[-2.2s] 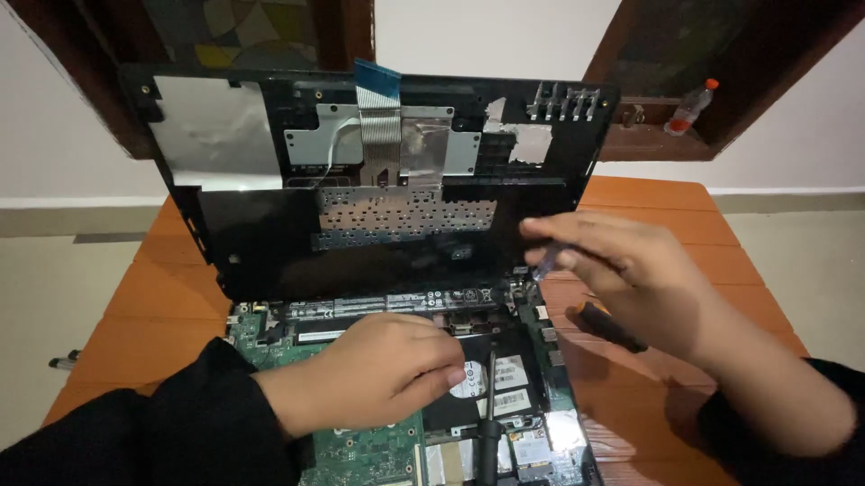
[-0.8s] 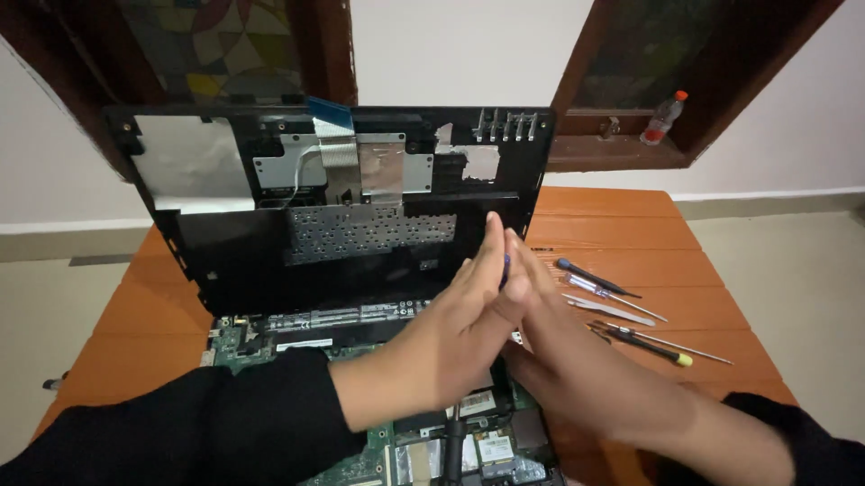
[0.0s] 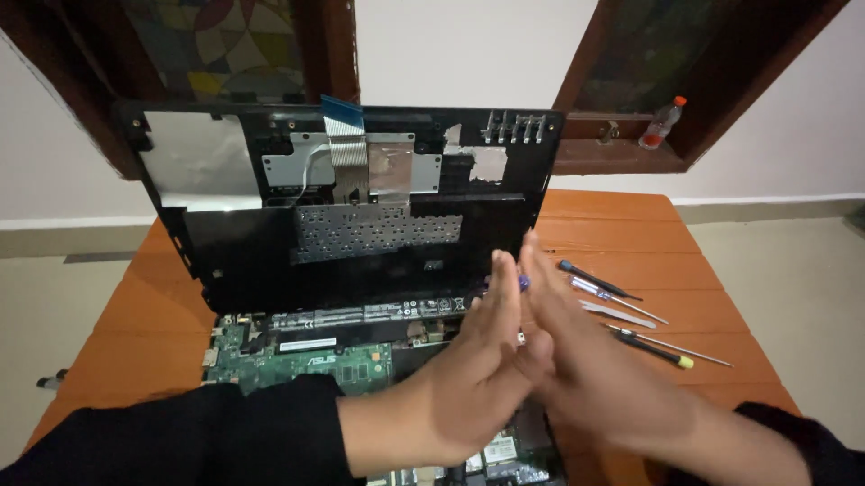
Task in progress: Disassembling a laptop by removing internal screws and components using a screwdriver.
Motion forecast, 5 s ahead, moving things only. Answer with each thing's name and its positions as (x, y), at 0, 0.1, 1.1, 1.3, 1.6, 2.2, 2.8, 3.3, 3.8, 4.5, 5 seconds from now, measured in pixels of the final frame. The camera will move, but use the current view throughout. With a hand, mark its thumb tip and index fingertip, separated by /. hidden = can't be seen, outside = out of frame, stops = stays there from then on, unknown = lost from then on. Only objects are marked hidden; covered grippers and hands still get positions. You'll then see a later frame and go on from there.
small screwdriver with clear purple handle: (523, 285) (521, 285) (524, 291) (501, 289) (530, 297) (547, 308) (584, 362) (577, 346) (575, 327) (577, 310) (547, 276)
left hand: (542, 328)/(510, 253) (545, 323)/(510, 250) (552, 355)/(514, 270) (532, 315)/(487, 242) (549, 344)/(516, 261) (476, 458)/(465, 424) (429, 457)/(442, 404) (430, 452)/(445, 404) stops
right hand: (514, 360)/(519, 254) (504, 363)/(509, 261) (514, 358)/(511, 263) (501, 381)/(493, 277) (516, 316)/(504, 304) (530, 316)/(521, 306) (562, 359)/(561, 366) (558, 345)/(561, 352) (551, 338)/(580, 294) (597, 309)/(594, 309) (562, 249)/(563, 263)

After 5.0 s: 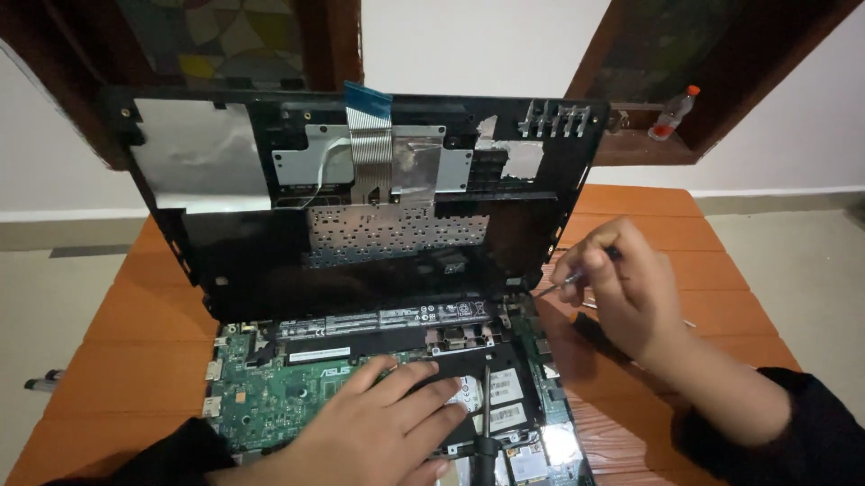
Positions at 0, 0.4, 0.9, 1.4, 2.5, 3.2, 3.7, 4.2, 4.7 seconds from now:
small screwdriver with clear purple handle: (573, 278) (573, 283) (574, 287) (561, 281) (559, 285) (569, 291) (555, 287) (554, 287) (539, 277)
right hand: (592, 249)/(590, 263) (590, 258)/(589, 271) (599, 266)/(597, 277) (569, 261)/(568, 276) (566, 281)/(558, 267) (582, 285)/(572, 282) (558, 277)/(555, 286) (555, 276)/(559, 285) (540, 285)/(540, 239)

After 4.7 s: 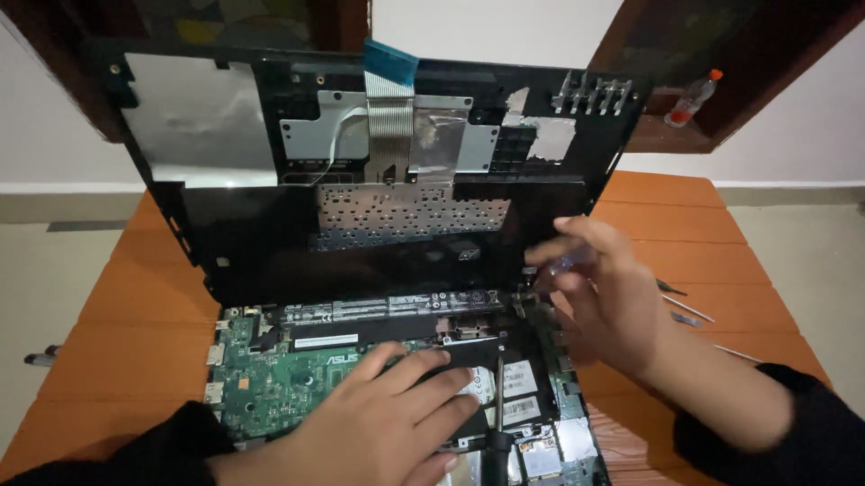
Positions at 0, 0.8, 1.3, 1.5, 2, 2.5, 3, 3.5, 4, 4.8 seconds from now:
small screwdriver with clear purple handle: (561, 267) (591, 284) (568, 287) (626, 317) (579, 364) (584, 380) (588, 380) (585, 361) (587, 358) (595, 464)
left hand: (456, 458)/(472, 402) (457, 456)/(473, 402) (454, 458)/(476, 402) (452, 458)/(470, 404) (451, 456)/(482, 422) stops
right hand: (563, 276)/(563, 227) (602, 285)/(613, 269) (551, 297)/(538, 305) (600, 325)/(582, 326) (557, 372)/(530, 373) (560, 393)/(537, 405) (564, 398)/(539, 409) (565, 375)/(537, 387) (568, 365)/(534, 372) (571, 472)/(547, 459)

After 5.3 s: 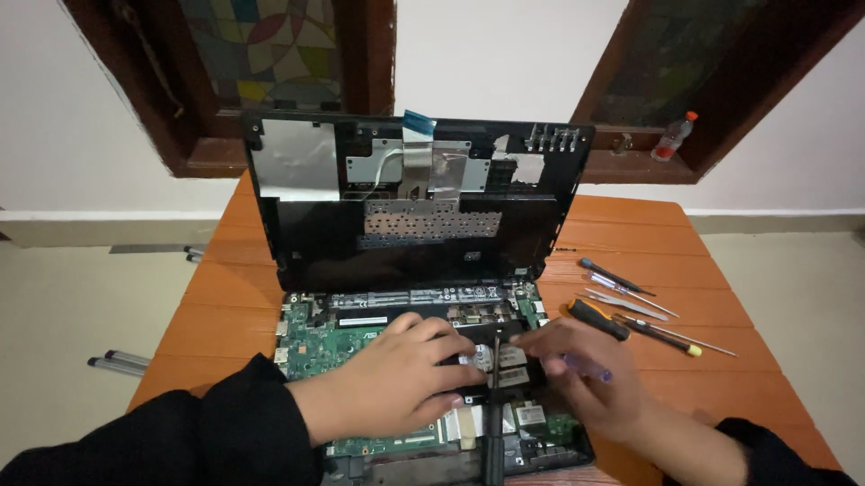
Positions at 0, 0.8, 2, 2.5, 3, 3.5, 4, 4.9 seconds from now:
small screwdriver with clear purple handle: (573, 362) (581, 346) (494, 371) hidden hidden hidden (472, 423) (457, 389)
black-handled screwdriver: (495, 404) (495, 404) (495, 404) (495, 404) (495, 404) (495, 404) (495, 404) (506, 322)
left hand: (456, 405)/(479, 383) (459, 404)/(482, 381) (414, 394)/(416, 382) (406, 371)/(401, 362) (372, 362)/(411, 361) (390, 362)/(418, 360) (365, 347)/(381, 358) (419, 396)/(445, 377)
right hand: (554, 361)/(529, 354) (560, 344)/(540, 342) (520, 373)/(482, 370) (448, 457)/(431, 452) (444, 456)/(425, 449) (443, 461)/(425, 451) (481, 440)/(464, 420) (491, 335)/(516, 299)

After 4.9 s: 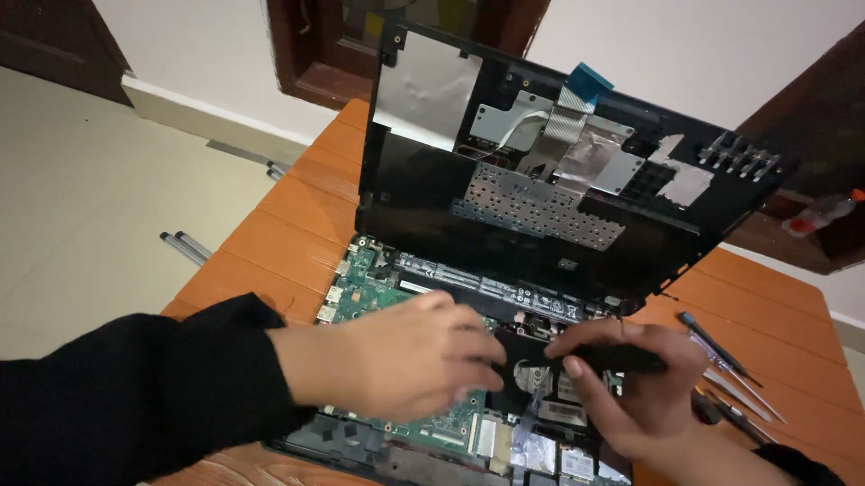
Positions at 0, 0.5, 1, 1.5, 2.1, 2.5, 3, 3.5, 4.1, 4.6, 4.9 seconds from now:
black-handled screwdriver: (595, 355) (611, 334) (606, 338) (572, 354) (588, 322) (524, 393) (507, 388) (498, 381) stops
left hand: (462, 396)/(495, 386) (462, 418)/(497, 401) (464, 419)/(498, 403) (536, 378)/(560, 345) (451, 367)/(459, 361) (429, 333)/(447, 338) (435, 367)/(467, 351) (450, 351)/(451, 347) (448, 361)/(470, 340) (453, 362)/(475, 332) (443, 374)/(454, 347)
right hand: (574, 363)/(631, 335) (587, 339)/(641, 308) (576, 347)/(625, 316) (553, 365)/(524, 346) (561, 330)/(535, 322) (514, 374)/(495, 383) (511, 364)/(480, 374) (518, 370)/(473, 354) (508, 371)/(483, 342) (502, 370)/(487, 351) (504, 368)/(482, 338)

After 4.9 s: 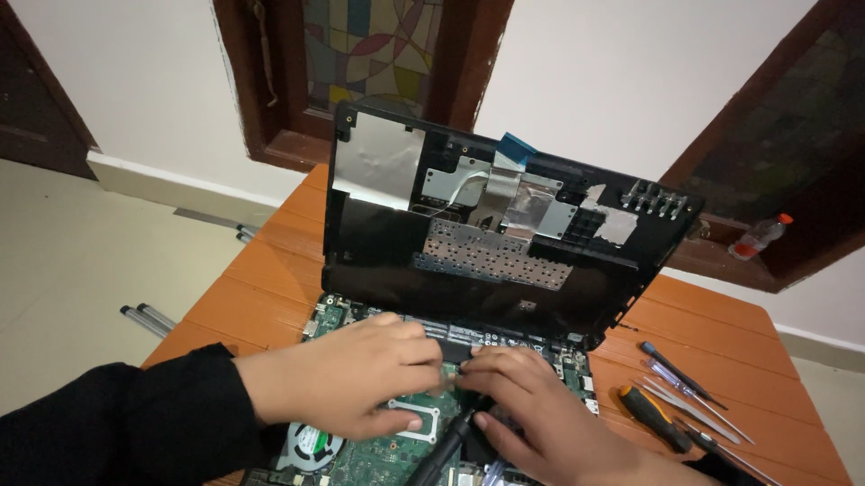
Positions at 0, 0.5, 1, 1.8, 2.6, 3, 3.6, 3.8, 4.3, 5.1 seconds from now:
black plastic keyboard backing sheet: (477, 271) (477, 271) (477, 271) (477, 271) (477, 271) (477, 271) (477, 271) (477, 271) (478, 269) (478, 295)
left hand: (417, 427)/(426, 398) (421, 408)/(424, 394) (421, 405)/(424, 393) (424, 407)/(447, 382) (420, 425)/(430, 397) (422, 411)/(430, 392) (416, 365)/(433, 335) (419, 363)/(441, 328) (385, 304)/(421, 228) (439, 327)/(448, 318)
right hand: (476, 415)/(453, 386) (476, 415)/(453, 396) (475, 414)/(453, 389) (475, 414)/(459, 397) (476, 409)/(478, 406) (474, 408)/(458, 369) stops

